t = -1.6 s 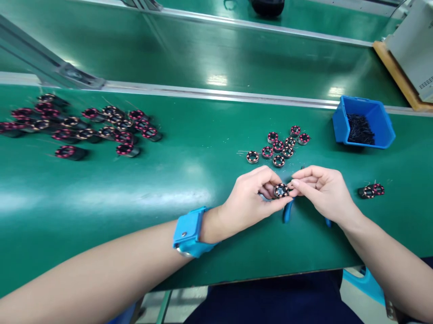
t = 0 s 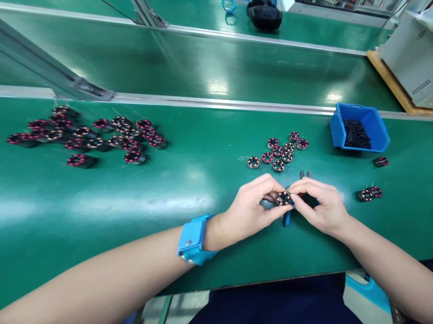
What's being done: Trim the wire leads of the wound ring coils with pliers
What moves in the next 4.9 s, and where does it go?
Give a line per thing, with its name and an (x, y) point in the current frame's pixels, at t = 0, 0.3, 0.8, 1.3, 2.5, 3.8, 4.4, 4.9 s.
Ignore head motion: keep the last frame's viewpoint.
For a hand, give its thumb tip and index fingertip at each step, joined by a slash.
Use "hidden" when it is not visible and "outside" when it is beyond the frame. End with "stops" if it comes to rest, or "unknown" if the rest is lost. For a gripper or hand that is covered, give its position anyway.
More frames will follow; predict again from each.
copper-wound ring coil: (283, 198) (279, 195) (267, 167) stops
copper-wound ring coil: (365, 195) (365, 195) (365, 195) (359, 193) (294, 184) (297, 187) (297, 186) (299, 170)
red-wound ring coil: (375, 192) (375, 192) (375, 192) (375, 192) (375, 192) (375, 192) (375, 192) (354, 184)
left hand: (291, 207)/(286, 200) (289, 203)/(283, 197) (336, 209)/(341, 186) (355, 199)/(353, 191) (302, 191)/(295, 185) (301, 195)/(298, 189) (299, 191)/(294, 187) (367, 191)/(397, 189)
right hand: (294, 197)/(287, 200) (292, 202)/(277, 199) (370, 135)/(373, 123) (348, 132)/(345, 126) (305, 175)/(308, 173) (308, 186)/(301, 189) (307, 189)/(294, 184) unknown

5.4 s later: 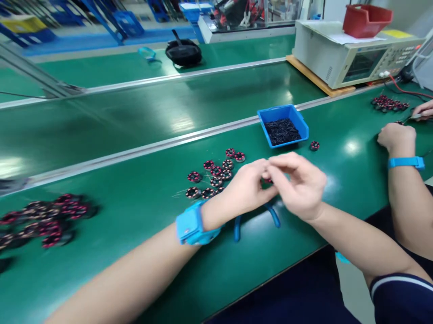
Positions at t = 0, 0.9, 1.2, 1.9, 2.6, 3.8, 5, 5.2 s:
red-wound ring coil: (267, 179) (236, 196) (236, 196) (237, 195) (239, 198) hidden (206, 193) (206, 193)
red-wound ring coil: (315, 146) (315, 146) (315, 146) (315, 146) (315, 146) hidden (209, 234) (213, 226)
copper-wound ring coil: hidden hidden hidden (311, 148) (311, 148) (320, 150) (278, 178) (278, 178)
left hand: (278, 184)/(275, 184) (248, 198)/(244, 191) (248, 199)/(244, 192) (248, 199)/(243, 192) (250, 202)/(245, 197) (309, 158)/(314, 152) (224, 239)/(224, 225) (223, 235)/(225, 218)
right hand: (266, 171)/(262, 169) (244, 181)/(250, 176) (244, 181)/(251, 177) (249, 192)/(243, 195) (250, 197)/(238, 199) (310, 159)/(311, 150) (287, 129)/(282, 127) (284, 125)/(279, 124)

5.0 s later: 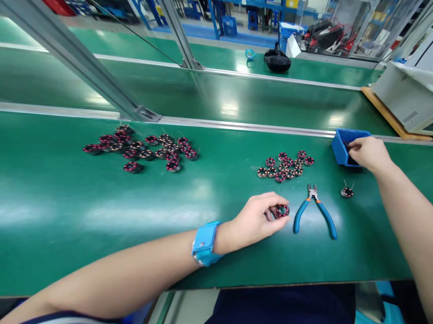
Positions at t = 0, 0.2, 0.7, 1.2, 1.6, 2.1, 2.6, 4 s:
right hand: (354, 152)/(348, 148) (355, 147)/(350, 145) (296, 195)/(301, 192) (297, 196)/(300, 190) (298, 194)/(303, 190) (298, 194)/(302, 190) (295, 199)/(298, 194) (297, 207)/(286, 206)

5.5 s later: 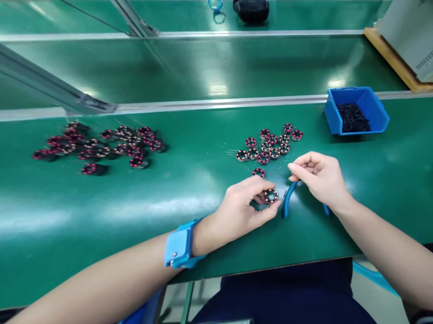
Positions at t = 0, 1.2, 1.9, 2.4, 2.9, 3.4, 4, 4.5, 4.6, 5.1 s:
copper-wound ring coil: (271, 195) (273, 197) (276, 198) (272, 192) (257, 173) (258, 175) stops
red-wound ring coil: hidden (385, 135) (385, 135) (385, 135) (385, 135) (384, 129) (383, 118) (277, 202) (272, 202) (268, 200)
left hand: (278, 202)/(279, 192) (279, 203)/(278, 199) (279, 204)/(277, 201) (275, 200)/(272, 195) (273, 170)/(279, 160) (381, 150)/(396, 136) (388, 126)/(392, 116) (281, 213)/(286, 194) (283, 215)/(282, 198) (280, 211)/(271, 201)
right hand: (284, 170)/(293, 171) (288, 182)/(282, 181) (283, 190)/(281, 195) (288, 197)/(279, 191) (286, 189)/(287, 195) (280, 183)/(267, 178) (277, 203)/(265, 202) (285, 176)/(289, 175) (277, 179)/(284, 177) (270, 190)/(276, 187)

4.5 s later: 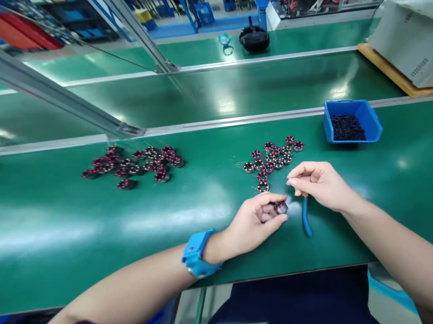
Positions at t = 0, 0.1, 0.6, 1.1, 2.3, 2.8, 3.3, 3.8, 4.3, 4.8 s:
red-wound ring coil: (281, 208) (276, 208) (271, 206) (271, 207) (269, 207) (268, 209) (267, 210) (269, 208) (267, 209) (267, 214)
left hand: (285, 218)/(289, 200) (287, 220)/(286, 204) (285, 216)/(276, 207) (285, 216)/(277, 208) (284, 217)/(276, 208) (283, 218)/(276, 209) (282, 217)/(275, 211) (281, 214)/(287, 187) (272, 196)/(264, 213) (278, 198)/(267, 212)
right hand: (286, 183)/(290, 182) (279, 186)/(286, 185) (274, 197)/(280, 194) (274, 194)/(282, 194) (275, 200)/(279, 202) (283, 204)/(283, 209) (282, 206)/(277, 211) (280, 200)/(278, 194) (273, 215)/(276, 205) (273, 218)/(275, 209)

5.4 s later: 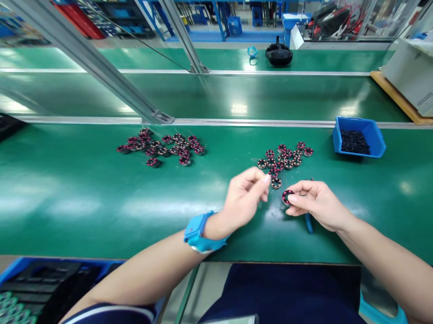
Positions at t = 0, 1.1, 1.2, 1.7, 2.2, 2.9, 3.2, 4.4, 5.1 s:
blue-handled cutting pliers: (310, 219) (321, 207) (324, 207) (310, 200) (319, 196) (301, 185) (305, 185) (308, 178) (309, 179)
copper-wound ring coil: (276, 184) (276, 184) (276, 184) (276, 184) (276, 184) (293, 200) (294, 200) (294, 187) (294, 184)
red-wound ring coil: (288, 197) (266, 207) (264, 206) (262, 204) (233, 198) (196, 165) stops
left hand: (273, 178)/(265, 193) (282, 224)/(286, 207) (281, 223)/(286, 207) (280, 222)/(286, 205) (234, 207)/(242, 186) (290, 203)/(291, 203) (299, 210)/(298, 191) (283, 178)/(279, 190) (291, 183)/(283, 184)
right hand: (286, 199)/(285, 196) (323, 224)/(317, 190) (332, 224)/(317, 190) (307, 210)/(290, 197) (317, 206)/(302, 193) (294, 197)/(295, 186) (295, 202)/(295, 189) (294, 189)/(299, 178) (294, 186)/(300, 176)

